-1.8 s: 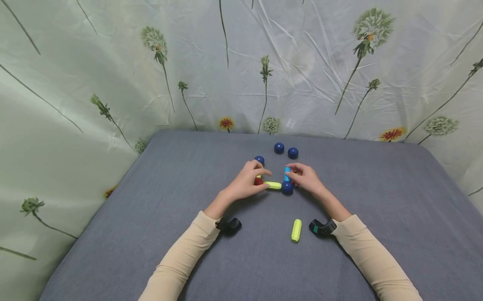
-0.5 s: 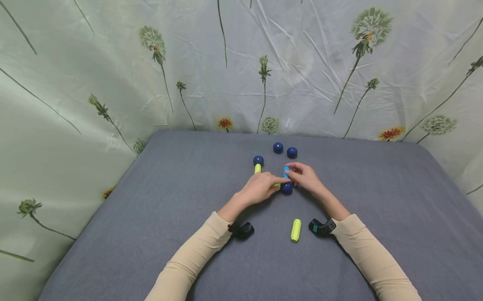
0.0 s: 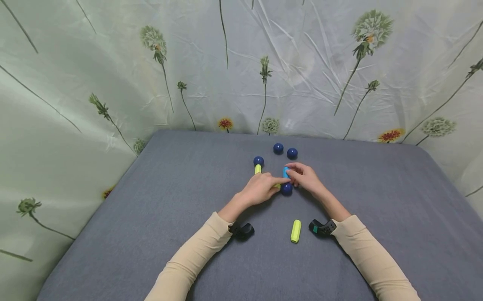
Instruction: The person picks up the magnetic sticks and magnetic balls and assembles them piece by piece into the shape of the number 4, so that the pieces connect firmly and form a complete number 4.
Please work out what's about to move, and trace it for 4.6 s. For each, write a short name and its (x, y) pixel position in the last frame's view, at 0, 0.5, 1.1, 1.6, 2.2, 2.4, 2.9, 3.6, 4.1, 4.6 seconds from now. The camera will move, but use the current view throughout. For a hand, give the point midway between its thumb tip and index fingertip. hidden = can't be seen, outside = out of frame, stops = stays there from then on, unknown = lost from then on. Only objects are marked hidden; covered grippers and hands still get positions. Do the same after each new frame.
dark blue magnetic ball: (292, 154) (292, 154) (292, 154) (291, 154) (291, 157) (291, 159) (293, 163) (291, 164) (286, 164) (286, 164)
right hand: (285, 170) (289, 167) (296, 152) (287, 152) (287, 156) (286, 158) (288, 162) (287, 163) (283, 161) (283, 161)

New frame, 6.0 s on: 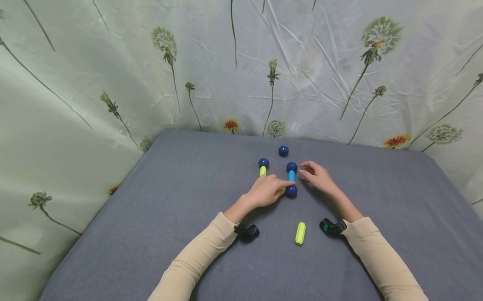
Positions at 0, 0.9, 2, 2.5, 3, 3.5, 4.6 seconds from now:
yellow-green magnetic stick: (300, 233) (300, 233) (299, 237) (303, 236) (303, 220) (297, 211) (293, 206)
right hand: (299, 169) (305, 200) (295, 229) (292, 233) (293, 216) (293, 209) (291, 206)

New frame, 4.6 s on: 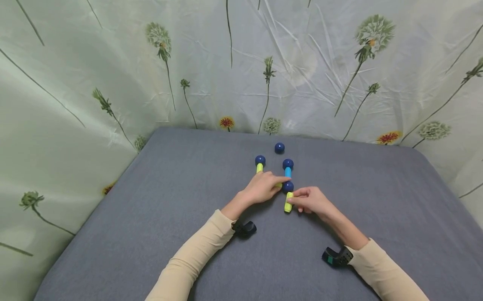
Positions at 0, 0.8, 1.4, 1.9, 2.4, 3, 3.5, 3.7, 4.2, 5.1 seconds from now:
left hand: (285, 184) (285, 183) (285, 183) (282, 178) (272, 164) (277, 148) (282, 146) (282, 147) (279, 154) (279, 152)
right hand: (287, 202) (286, 199) (293, 194) (291, 187) stops

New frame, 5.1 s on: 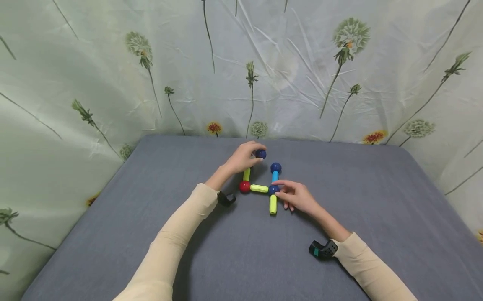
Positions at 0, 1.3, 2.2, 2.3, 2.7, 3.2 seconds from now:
dark blue magnetic ball: (261, 154) (261, 201) (264, 217) (266, 218) (268, 220) hidden
left hand: (263, 155) (263, 204) (267, 220) stops

